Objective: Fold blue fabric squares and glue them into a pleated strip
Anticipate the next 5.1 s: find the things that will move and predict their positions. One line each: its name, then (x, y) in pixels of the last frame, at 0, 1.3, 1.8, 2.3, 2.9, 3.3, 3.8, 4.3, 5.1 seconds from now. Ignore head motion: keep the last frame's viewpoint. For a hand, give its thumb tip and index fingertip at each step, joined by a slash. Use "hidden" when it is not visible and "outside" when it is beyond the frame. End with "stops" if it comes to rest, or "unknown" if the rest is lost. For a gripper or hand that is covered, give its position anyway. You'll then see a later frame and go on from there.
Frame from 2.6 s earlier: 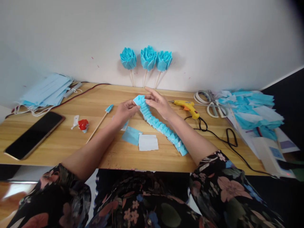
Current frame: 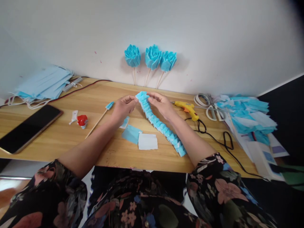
left hand: (139, 100)/(137, 102) (144, 107)/(140, 109) (144, 107)/(140, 109) (145, 109)/(141, 111) (144, 105)/(141, 106) (143, 105)/(139, 108) (142, 104)/(138, 107) (144, 104)/(141, 104) (141, 104)/(138, 106)
right hand: (148, 98)/(144, 94) (146, 101)/(144, 89) (145, 101)/(143, 90) (145, 100)/(143, 91) (144, 102)/(143, 91) (143, 105)/(141, 92) (143, 104)/(142, 91) (145, 102)/(144, 90) (146, 100)/(144, 90)

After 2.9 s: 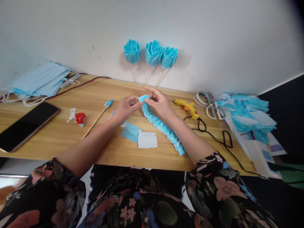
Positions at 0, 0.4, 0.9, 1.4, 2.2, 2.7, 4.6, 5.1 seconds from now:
pleated blue fabric strip: (161, 125) (160, 125) (159, 125) (160, 124) (159, 124) (159, 124) (143, 101) (143, 101)
left hand: (144, 103)/(141, 104) (143, 103)/(138, 106) (142, 102)/(137, 105) (144, 102)/(140, 102) (141, 102)/(138, 104) (142, 102)/(138, 105) (122, 79)/(122, 71) (147, 106)/(150, 104)
right hand: (144, 100)/(142, 88) (142, 103)/(140, 90) (143, 102)/(142, 89) (145, 100)/(144, 87) (146, 98)/(144, 88) (146, 97)/(143, 87) (177, 113)/(171, 114) (169, 112)/(166, 123)

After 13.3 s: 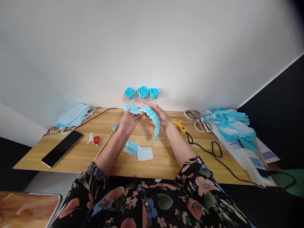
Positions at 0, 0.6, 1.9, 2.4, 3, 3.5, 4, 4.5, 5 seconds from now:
pleated blue fabric strip: (149, 112) (143, 107) (135, 96) (141, 118) (137, 120) (139, 121) (145, 116) (149, 116) (148, 115)
left hand: (131, 107)/(137, 108) (143, 95)/(145, 95) (127, 86)/(128, 94) (129, 106)/(130, 109) (127, 110)/(129, 111) (133, 115)/(131, 110) (145, 122)/(145, 115) (146, 122)/(147, 115) (147, 124)/(147, 114)
right hand: (153, 102)/(141, 102) (146, 102)/(144, 97) (140, 117)/(136, 103) (150, 121)/(148, 116) (147, 132)/(144, 122) (149, 123)/(147, 122) (148, 123)/(148, 114) (148, 123)/(148, 114) (148, 124)/(147, 119)

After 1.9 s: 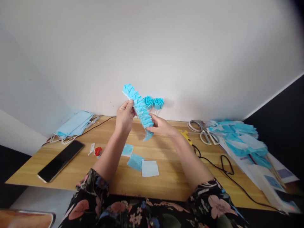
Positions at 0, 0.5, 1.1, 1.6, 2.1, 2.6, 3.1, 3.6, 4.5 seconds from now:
pleated blue fabric strip: (140, 108) (144, 129) (141, 131) (142, 131) (150, 126) (153, 127) (153, 126) (153, 127) (145, 128)
left hand: (134, 98)/(134, 106) (133, 116)/(134, 119) (131, 120)/(132, 121) (137, 125)/(135, 119) (150, 134)/(150, 126) (150, 134)/(151, 125) (151, 136)/(151, 125) (153, 138)/(154, 129) (140, 125)/(140, 119)
right hand: (145, 129)/(141, 113) (155, 132)/(152, 126) (151, 143)/(148, 132) (153, 134)/(150, 132) (153, 135)/(152, 124) (152, 135)/(152, 125) (153, 135)/(151, 130) unknown

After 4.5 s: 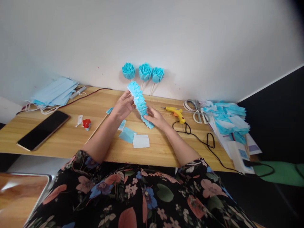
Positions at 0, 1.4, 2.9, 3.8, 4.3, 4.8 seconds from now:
left hand: (135, 97)/(135, 91) (140, 98)/(136, 94) (142, 103)/(138, 87) (142, 103)/(139, 91) (146, 107)/(145, 96) (119, 85)/(125, 86)
right hand: (143, 116)/(142, 105) (146, 113)/(144, 112) (152, 106)/(145, 109) (148, 111)/(144, 111) (150, 109)/(147, 113) (151, 110)/(150, 114)

